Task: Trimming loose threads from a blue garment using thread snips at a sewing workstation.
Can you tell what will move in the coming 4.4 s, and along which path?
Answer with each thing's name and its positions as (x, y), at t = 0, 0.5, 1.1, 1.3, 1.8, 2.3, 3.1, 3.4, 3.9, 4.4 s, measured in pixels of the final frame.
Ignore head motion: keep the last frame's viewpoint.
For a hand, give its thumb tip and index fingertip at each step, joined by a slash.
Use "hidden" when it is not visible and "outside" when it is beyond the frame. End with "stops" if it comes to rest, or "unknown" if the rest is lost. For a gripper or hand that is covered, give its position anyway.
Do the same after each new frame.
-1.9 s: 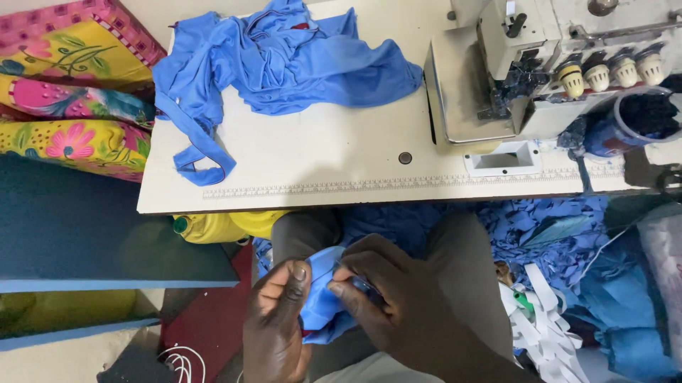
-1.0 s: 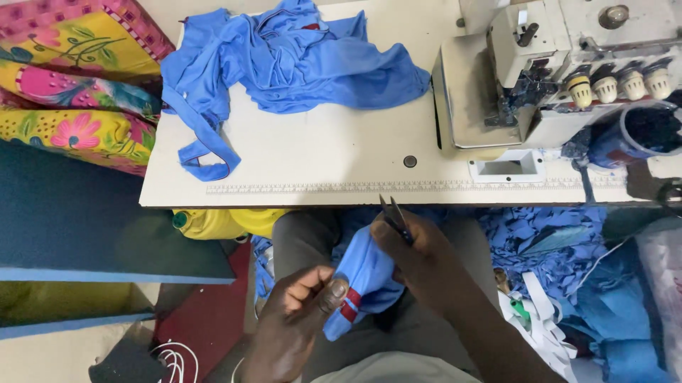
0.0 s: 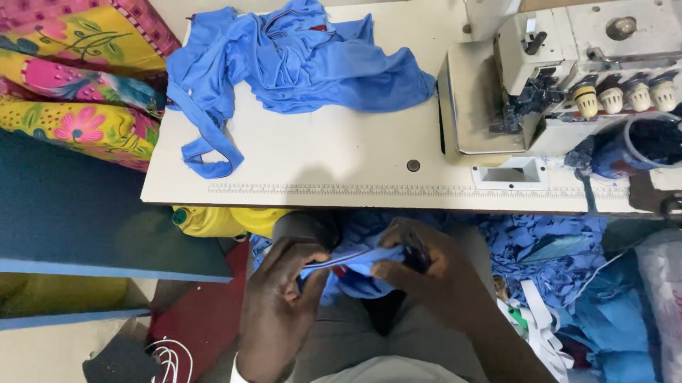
blue garment with red label: (357, 268) (335, 251) (349, 242) (350, 243) (358, 254) (402, 257) (398, 256) (393, 256) (382, 270) (335, 265)
black-handled thread snips: (416, 253) (375, 303) (405, 269) (406, 266) (411, 238) (461, 213) (552, 193) (498, 218) (434, 249) (572, 212)
left hand: (323, 268)/(331, 262) (322, 251)/(311, 275) (327, 247)/(335, 229) (333, 250)/(341, 236) (335, 259)/(331, 258) (412, 269)/(398, 234) (380, 244)/(375, 265) (380, 250)/(387, 246) (378, 255)/(384, 269) (271, 253)/(293, 245)
right hand: (376, 268)/(383, 252) (359, 294)/(351, 290) (367, 273)/(371, 255) (373, 262)/(371, 246) (396, 225)/(396, 237) (427, 214)/(436, 230) (519, 195)/(514, 217) (429, 244)/(419, 243) (402, 256)/(392, 266) (543, 202)/(510, 202)

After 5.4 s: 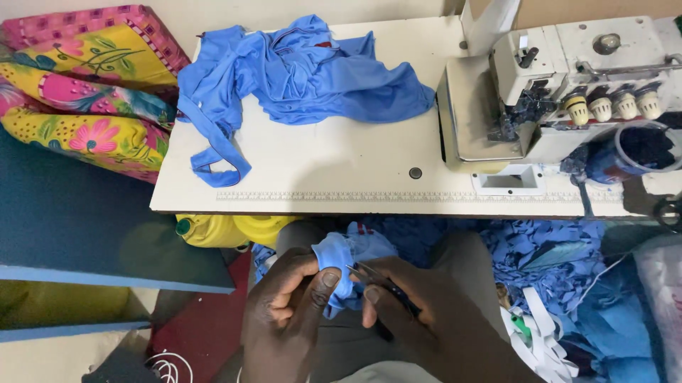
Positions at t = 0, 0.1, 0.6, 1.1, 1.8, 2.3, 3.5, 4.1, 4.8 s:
left hand: (332, 273)/(344, 275) (333, 273)/(344, 273) (338, 278)/(348, 274) (336, 276)/(344, 278) (338, 276)/(345, 281) (342, 283)/(363, 293) (340, 280)/(354, 281) (338, 280)/(348, 271) (340, 284)/(346, 277)
right hand: (370, 291)/(351, 288) (368, 292)/(354, 292) (371, 291)/(361, 307) (374, 292)/(354, 288) (369, 294)/(346, 291) (400, 283)/(367, 309) (363, 291)/(366, 326) (372, 289)/(384, 306) (370, 292)/(355, 311)

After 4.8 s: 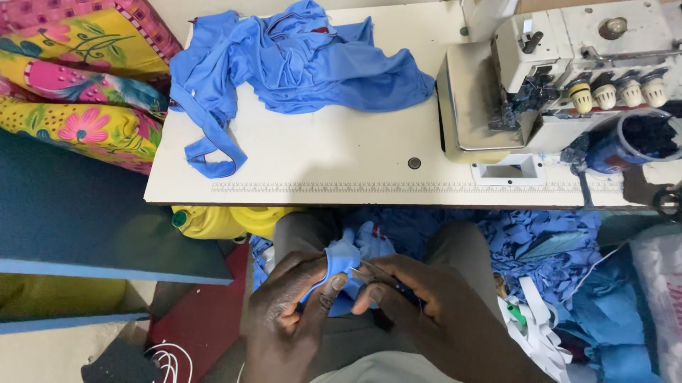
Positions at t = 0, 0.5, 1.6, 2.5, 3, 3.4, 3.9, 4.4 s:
blue garment with red label: (347, 263) (357, 263) (357, 263) (364, 279) (365, 294) (366, 275) (368, 274) (373, 278)
black-handled thread snips: (386, 280) (386, 285) (394, 273) (384, 284) (394, 280) (410, 272) (406, 272) (403, 271)
left hand: (339, 277)/(345, 270) (344, 281)/(357, 275) (356, 271)/(364, 260) (348, 278)/(366, 266) (357, 281)/(365, 267) (362, 270)/(369, 258) (363, 272)/(372, 267) (368, 280)/(373, 270)
right hand: (370, 285)/(354, 304) (365, 285)/(373, 315) (378, 276)/(367, 291) (366, 284)/(394, 303) (370, 284)/(392, 300) (395, 275)/(374, 271) (390, 276)/(371, 276) (384, 273)/(390, 303)

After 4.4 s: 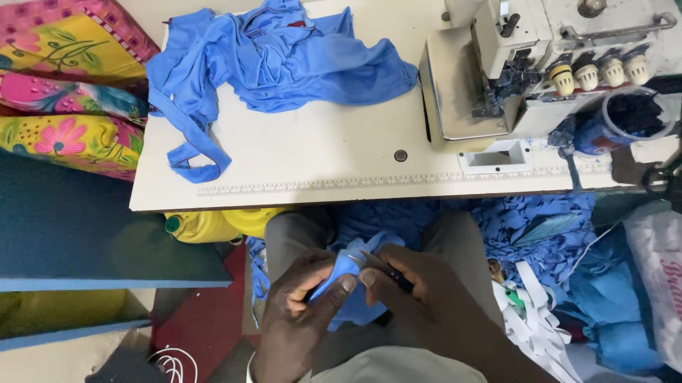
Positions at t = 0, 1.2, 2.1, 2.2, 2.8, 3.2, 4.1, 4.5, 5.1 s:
black-handled thread snips: (384, 268) (387, 263) (388, 261) (388, 260) (401, 261) (401, 265) (390, 268) (397, 268) (399, 269)
left hand: (349, 279)/(355, 268) (354, 264)/(361, 260) (359, 276)/(368, 243) (354, 264)/(368, 248) (359, 271)/(366, 261) (362, 274)/(372, 268) (349, 256)/(350, 263) (354, 263)/(357, 251) (359, 269)/(363, 262)
right hand: (364, 272)/(373, 302) (374, 266)/(364, 283) (371, 260)/(387, 288) (372, 263)/(382, 288) (387, 266)/(386, 287) (380, 267)/(391, 299) (359, 276)/(379, 282) (383, 271)/(367, 269) (377, 270)/(389, 298)

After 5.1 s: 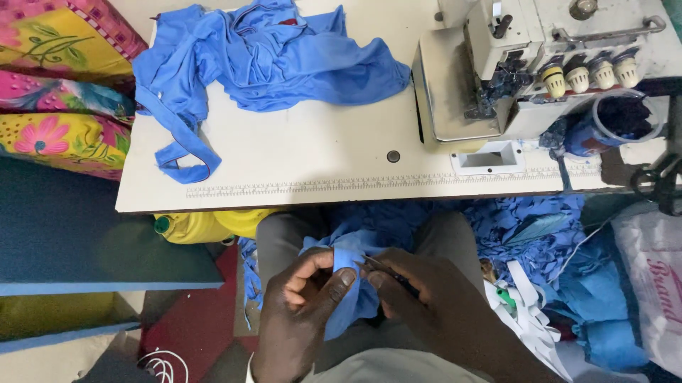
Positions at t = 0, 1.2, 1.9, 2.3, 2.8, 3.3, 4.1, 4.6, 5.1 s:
blue garment with red label: (350, 274) (350, 280) (365, 284) (357, 263) (353, 268) (346, 259) (353, 274) (346, 257) (348, 261)
black-handled thread snips: (392, 274) (394, 277) (405, 242) (399, 232) (386, 241) (383, 273) (386, 257) (392, 270) (391, 272)
left hand: (351, 274)/(355, 267) (354, 274)/(358, 267) (361, 277)/(368, 265) (368, 283)/(368, 265) (350, 267)/(356, 260) (346, 268)/(355, 260) (354, 271)/(363, 260) (345, 271)/(347, 270) (345, 271)/(351, 266)
right hand: (369, 276)/(382, 304) (376, 280)/(363, 295) (386, 243)/(392, 274) (375, 240)/(382, 253) (389, 250)/(367, 252) (376, 280)/(370, 305) (381, 262)/(374, 281) (380, 280)/(356, 267) (379, 278)/(360, 288)

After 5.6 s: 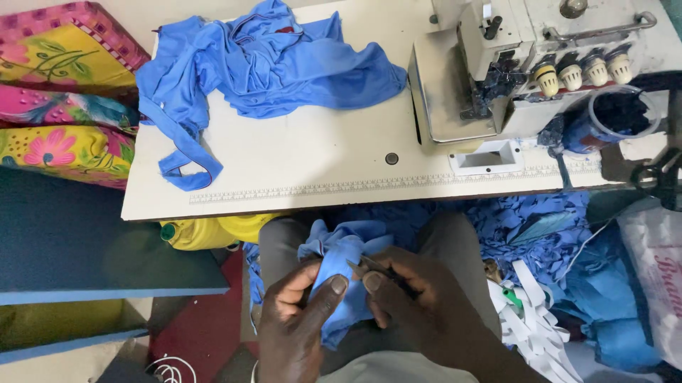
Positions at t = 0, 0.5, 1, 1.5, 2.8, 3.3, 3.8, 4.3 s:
blue garment with red label: (343, 271) (343, 270) (336, 264) (341, 267) (340, 260) stops
black-handled thread snips: (384, 272) (386, 257) (381, 273) (381, 275) (371, 269) stops
left hand: (343, 282)/(354, 273) (342, 272)/(351, 258) (339, 273)/(346, 258) (341, 275)/(350, 268) (340, 269)/(341, 242) (341, 271)/(343, 249) (343, 274)/(342, 255) (339, 275)/(352, 245)
right hand: (367, 276)/(370, 302) (377, 262)/(358, 270) (365, 278)/(343, 278) (363, 279)/(362, 306) (362, 278)/(351, 295) (365, 281)/(342, 277) (363, 274)/(353, 298) (366, 280)/(354, 290)

